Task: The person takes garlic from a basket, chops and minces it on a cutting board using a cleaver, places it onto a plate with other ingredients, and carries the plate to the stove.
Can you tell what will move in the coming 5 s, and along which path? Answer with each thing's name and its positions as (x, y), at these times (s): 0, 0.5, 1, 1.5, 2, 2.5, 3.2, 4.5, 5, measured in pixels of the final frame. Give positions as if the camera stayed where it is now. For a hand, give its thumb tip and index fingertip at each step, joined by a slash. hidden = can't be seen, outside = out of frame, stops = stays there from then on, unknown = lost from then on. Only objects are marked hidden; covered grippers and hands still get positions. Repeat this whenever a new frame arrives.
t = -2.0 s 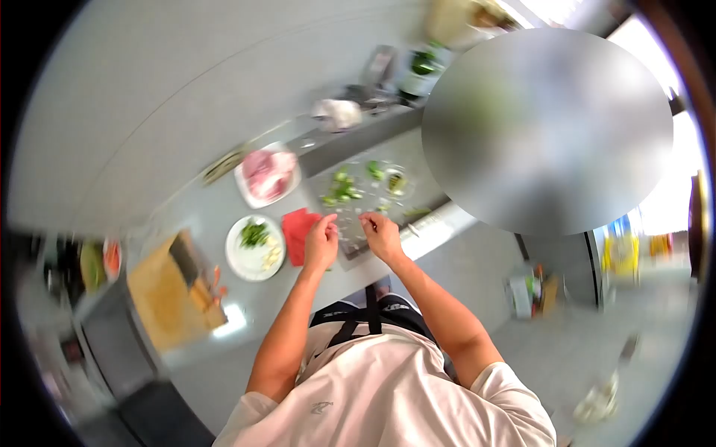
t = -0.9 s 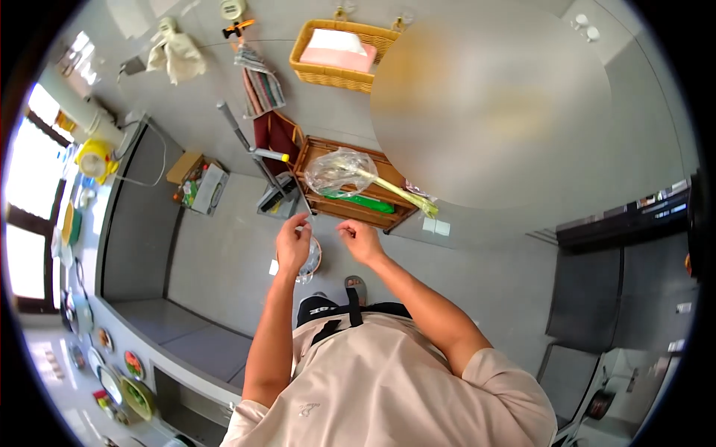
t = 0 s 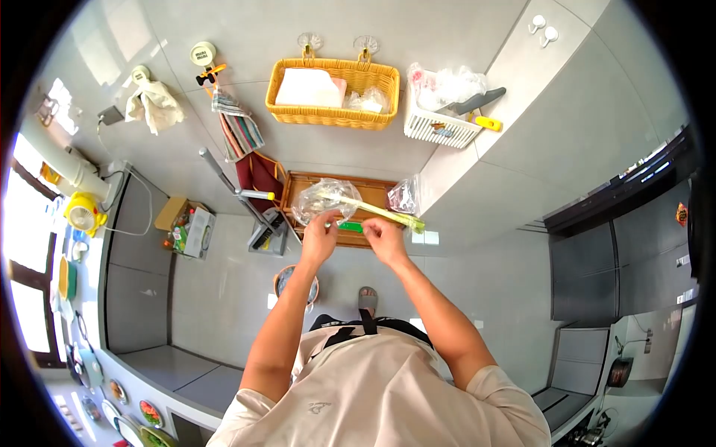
white scallion stalk: hidden (372, 104) (382, 115) (313, 181) (231, 342) outside outside outside outside
left hand: (334, 224)/(336, 212) (352, 139)/(352, 106) (342, 142)/(337, 109) (296, 194)/(293, 184) (238, 356)/(226, 353) outside outside outside outside
right hand: (365, 228)/(364, 225) (372, 114)/(385, 104) (392, 122)/(394, 109) (326, 186)/(328, 176) (238, 333)/(225, 322) outside outside outside outside

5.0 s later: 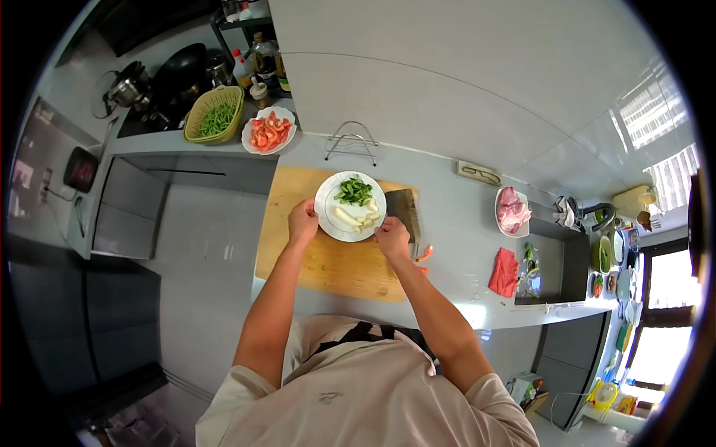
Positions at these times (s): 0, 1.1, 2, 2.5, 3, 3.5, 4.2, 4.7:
white scallion stalk: (346, 217) (340, 213) (355, 257) (349, 256) (350, 258) (348, 257) (357, 246) (357, 246)
white plate with chopped greens: (350, 206) (339, 197) stops
cleaver with wooden handle: (403, 212) (403, 212) (400, 231) (370, 261) (367, 263) (359, 257) (378, 256) (371, 264)
left hand: (314, 214)/(317, 202) (330, 218)/(336, 209) (345, 263)/(348, 256) (341, 263)/(344, 257) (341, 262)/(344, 256) (340, 261)/(343, 255) (345, 259)/(349, 251) (336, 266)/(341, 258)
right hand: (376, 228)/(381, 223) (381, 245)/(382, 239) (404, 263)/(409, 249) (393, 280)/(396, 280) (391, 281)/(393, 279) (382, 273)/(387, 274) (397, 278)/(401, 280) (394, 283)/(396, 281)

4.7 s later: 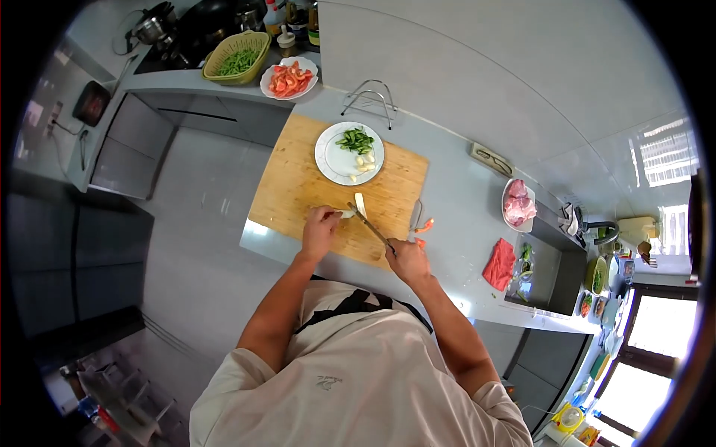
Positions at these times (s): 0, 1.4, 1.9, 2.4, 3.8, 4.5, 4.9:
cleaver with wooden handle: (370, 226) (355, 221) (355, 223) (353, 218) (345, 220) (360, 230) (377, 246)
left hand: (335, 222)/(341, 214) (332, 220)/(337, 213) (330, 220)/(333, 213) (328, 220)/(333, 213) (326, 219)/(331, 213) (348, 223)/(348, 214) (350, 214)/(351, 207)
right hand: (389, 249)/(391, 248) (378, 248)/(382, 249) (378, 247)/(382, 248) (374, 242)/(378, 243) (371, 244)/(373, 244) (388, 251)/(378, 234) (405, 274)/(400, 255)

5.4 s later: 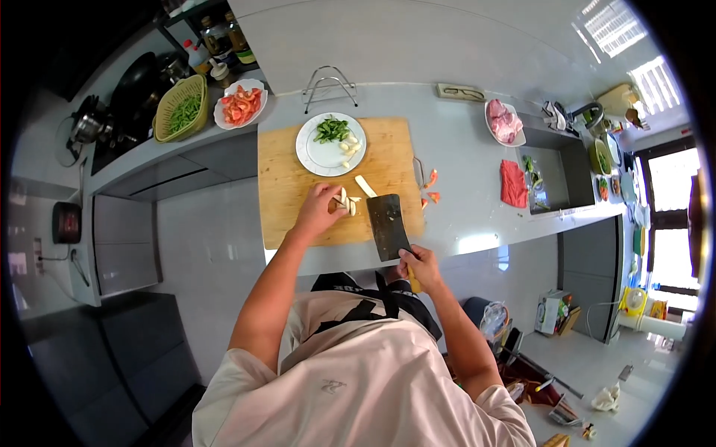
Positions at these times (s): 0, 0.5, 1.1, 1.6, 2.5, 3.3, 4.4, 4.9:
white scallion stalk: (366, 187) (366, 187) (366, 187) (366, 187) (373, 181) (392, 146) stops
cleaver with wooden handle: (388, 227) (364, 224) (335, 180) (337, 176) (405, 192) (405, 174) (398, 171) (400, 171)
sliced white scallion pieces: (347, 202) (351, 204) (323, 161) (321, 159) stops
peeled garlic cloves: (350, 146) (350, 146) (350, 146) (350, 146) (350, 146) (350, 146) (353, 144) (366, 166)
left hand: (343, 211)/(341, 188) (348, 214)/(350, 194) (323, 168)/(320, 150) (323, 161)/(324, 153) (370, 185)/(372, 182) (347, 166)/(341, 154) (356, 149)/(353, 136) (363, 176)/(368, 163)
right hand: (401, 252)/(402, 261) (370, 249)/(369, 256) (343, 204)/(343, 210) (345, 198)/(344, 203) (408, 222)/(407, 227) (416, 197)/(417, 204) (411, 197)/(411, 202) (411, 198)/(414, 202)

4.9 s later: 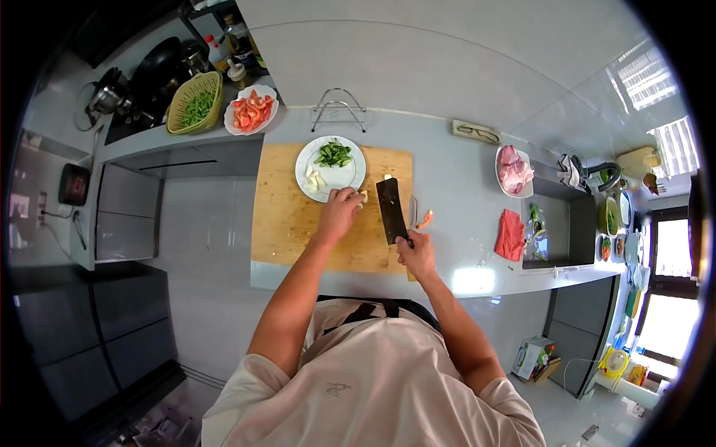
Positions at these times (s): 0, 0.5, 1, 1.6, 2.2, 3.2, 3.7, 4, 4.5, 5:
cleaver with wooden handle: (393, 210) (384, 218) (393, 222) (394, 231) (396, 242) (363, 272) (366, 270) (370, 268) (371, 257) (381, 262)
single garlic clove: hidden hidden (353, 215) (354, 229) (352, 235) hidden hidden hidden hidden (354, 238)
left hand: (355, 208)/(363, 197) (354, 213)/(361, 197) (349, 224)/(352, 214) (345, 222)/(350, 205) (355, 235)/(356, 225) (389, 255)/(405, 233) (391, 250)/(407, 232) (393, 246)/(408, 230) (355, 222)/(365, 207) (353, 240)/(361, 229)
right hand: (398, 239)/(400, 244) (395, 250)/(396, 241) (400, 255)/(405, 249) (397, 264)/(400, 265) (400, 272)/(401, 279) (367, 279)/(371, 294) (373, 277)/(379, 293) (377, 274)/(385, 293) (376, 281)/(382, 293) (385, 295)/(393, 288)

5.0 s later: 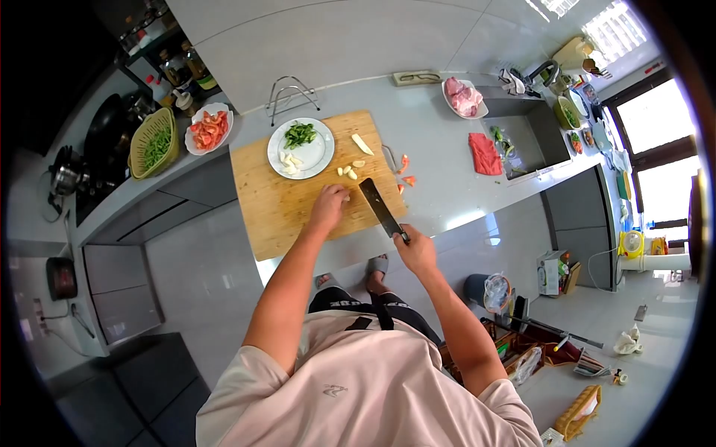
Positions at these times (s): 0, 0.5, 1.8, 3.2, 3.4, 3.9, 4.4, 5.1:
cleaver with wooden handle: (379, 208) (358, 211) (355, 210) (355, 211) (360, 209) (360, 219) (376, 215) (364, 218)
left hand: (345, 203)/(348, 190) (338, 213)/(339, 206) (338, 213)/(337, 208) (334, 212)/(337, 207) (333, 212)/(335, 205) (344, 205)/(336, 203) (329, 200)/(332, 193) (342, 207)/(343, 198)
right hand: (396, 236)/(401, 229) (384, 237)/(384, 226) (385, 234)/(382, 224) (381, 235)/(382, 228) (387, 235)/(386, 226) (398, 235)/(383, 224) (404, 240)/(402, 232) (376, 242)/(378, 248)

